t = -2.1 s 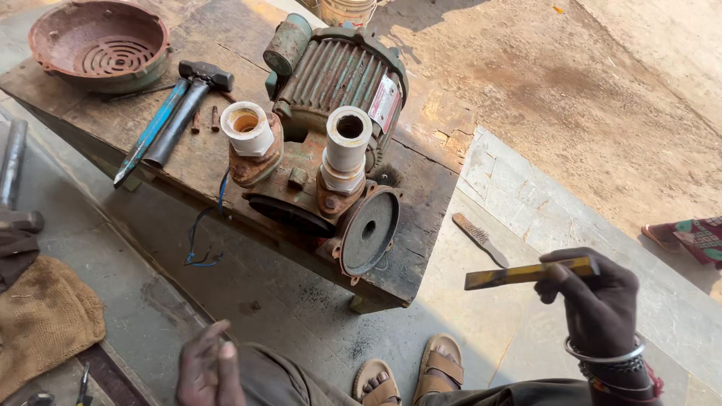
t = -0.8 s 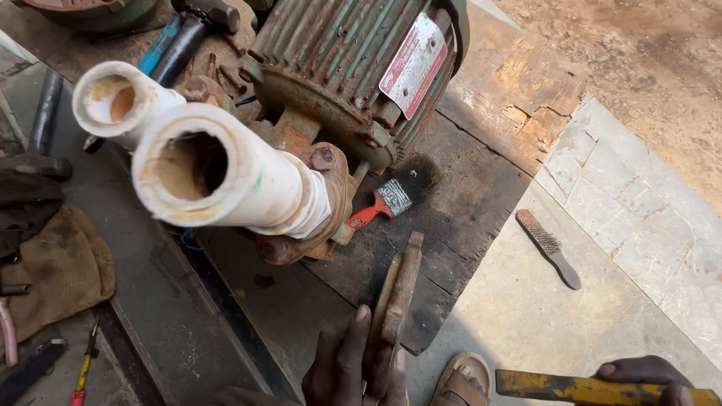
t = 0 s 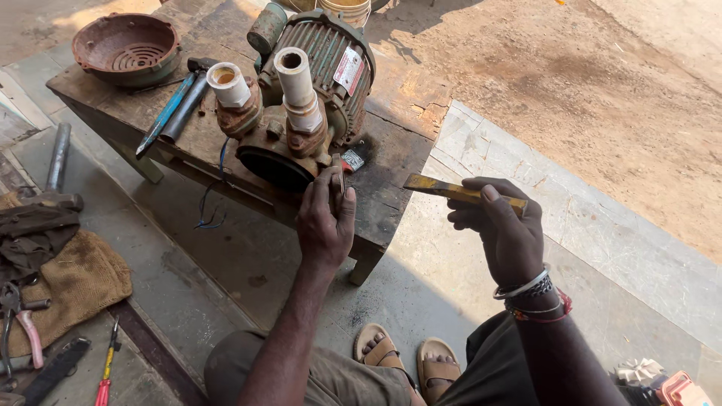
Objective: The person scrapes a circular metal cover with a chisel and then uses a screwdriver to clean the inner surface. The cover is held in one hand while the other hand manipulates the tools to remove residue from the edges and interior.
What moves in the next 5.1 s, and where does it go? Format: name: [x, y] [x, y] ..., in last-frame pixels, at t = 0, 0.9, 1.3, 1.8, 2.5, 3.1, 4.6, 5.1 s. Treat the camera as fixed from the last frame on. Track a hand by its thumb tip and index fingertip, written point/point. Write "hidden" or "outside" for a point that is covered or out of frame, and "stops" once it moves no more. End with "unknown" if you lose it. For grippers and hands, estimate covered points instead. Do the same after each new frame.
round metal pump cover: [337, 189] [358, 209] [354, 211] [356, 208] [357, 209] [357, 211] [356, 220] [356, 222]
yellow flat chisel: [465, 194] [393, 222] [384, 225] [397, 229] [404, 230] [385, 222] [398, 221] [396, 227]
left hand: [353, 188]/[336, 167] [349, 191]/[356, 169] [344, 192]/[351, 169] [346, 192]/[352, 168] [348, 192]/[354, 167] [347, 193]/[355, 171] [353, 183]/[353, 139] [354, 188]/[354, 142]
right hand: [490, 189]/[467, 184] [395, 227]/[393, 215] [392, 225]/[388, 216] [400, 227]/[396, 221] [400, 225]/[395, 219] [388, 226]/[384, 217] [403, 228]/[398, 223] [403, 226]/[398, 220]

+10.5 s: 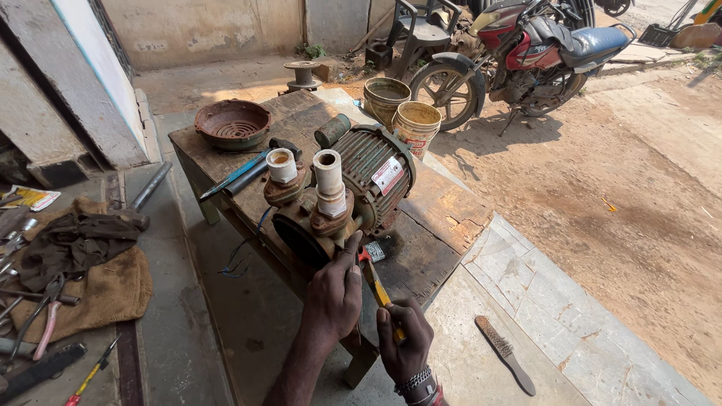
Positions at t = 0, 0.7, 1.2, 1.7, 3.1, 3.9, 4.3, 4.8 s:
left hand: [353, 265]/[352, 229] [353, 264]/[352, 227] [352, 264]/[351, 228] [352, 264]/[351, 228] [352, 264]/[351, 229] [366, 303]/[340, 250] [351, 289]/[345, 253] [347, 270]/[343, 247]
right hand: [376, 303]/[384, 310] [379, 299]/[386, 305] [378, 302]/[388, 309] [380, 300]/[389, 310] [387, 299]/[396, 313] [392, 290]/[396, 297] [399, 294]/[391, 293] [395, 305]/[389, 303]

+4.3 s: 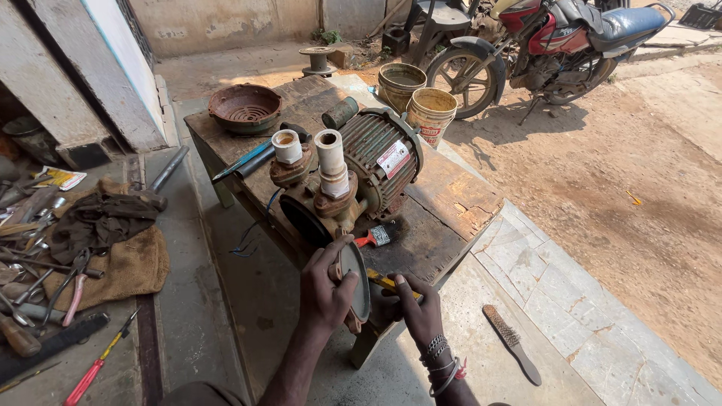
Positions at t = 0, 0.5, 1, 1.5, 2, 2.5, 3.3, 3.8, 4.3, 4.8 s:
yellow flat chisel: [395, 286] [392, 295] [392, 298] [389, 293] [383, 291] [377, 289] [392, 292] [378, 295] [384, 301] [384, 301]
left hand: [351, 272]/[347, 237] [348, 253]/[345, 231] [356, 251]/[343, 233] [356, 251]/[342, 232] [357, 249]/[343, 230] [358, 250]/[343, 233] [357, 252]/[343, 232] [355, 250]/[342, 231] [355, 249]/[343, 232] [347, 255]/[341, 233]
right hand: [401, 279]/[394, 278] [395, 290]/[390, 288] [386, 297]/[386, 297] [385, 295]/[386, 297] [388, 295]/[389, 300] [383, 293]/[387, 298] [388, 291]/[392, 301] [387, 300]/[394, 310] stops

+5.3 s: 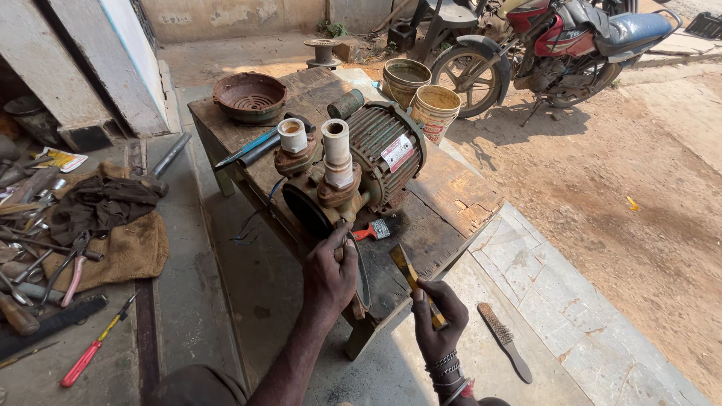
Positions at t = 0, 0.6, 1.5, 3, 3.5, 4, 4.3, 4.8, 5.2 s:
yellow flat chisel: [417, 286] [384, 292] [403, 286] [388, 293] [392, 297] [392, 298] [382, 296] stops
left hand: [349, 243]/[348, 223] [351, 246]/[347, 224] [360, 271]/[332, 232] [365, 250]/[358, 229] [359, 248]/[354, 228] stops
right hand: [413, 289]/[411, 284] [391, 294]/[391, 293] [406, 284]/[404, 280] [388, 296]/[389, 289] [389, 298]/[389, 293] [388, 298]/[389, 296] [385, 299]/[386, 298] [389, 296]/[390, 294] [393, 301]/[393, 301]

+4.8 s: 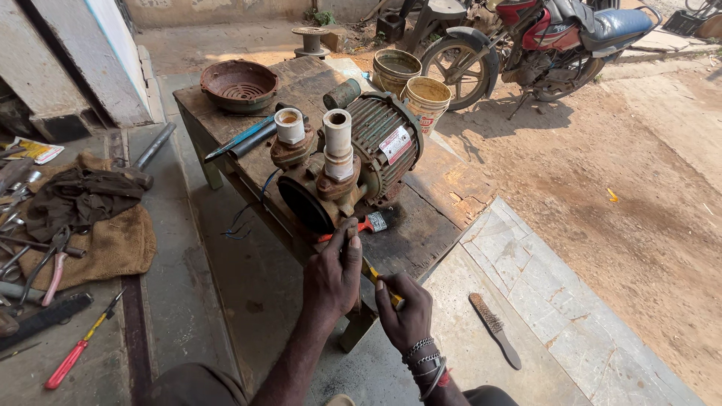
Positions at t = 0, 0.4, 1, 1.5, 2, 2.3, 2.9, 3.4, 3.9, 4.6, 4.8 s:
yellow flat chisel: [380, 284] [382, 290] [388, 282] [385, 278] [379, 276] [370, 274] [382, 277] [380, 272] [379, 270] [386, 269] [383, 274]
left hand: [357, 238]/[350, 219] [356, 238]/[350, 221] [352, 229]/[349, 213] stops
right hand: [385, 288]/[386, 286] [389, 293]/[390, 293] [385, 283]/[386, 282] [378, 280]/[380, 280] [375, 280]/[379, 279] [373, 282]/[376, 282] [378, 276]/[382, 280] [375, 278]/[380, 277] [377, 277]/[382, 279] [385, 271]/[388, 274] [382, 274]/[384, 278]

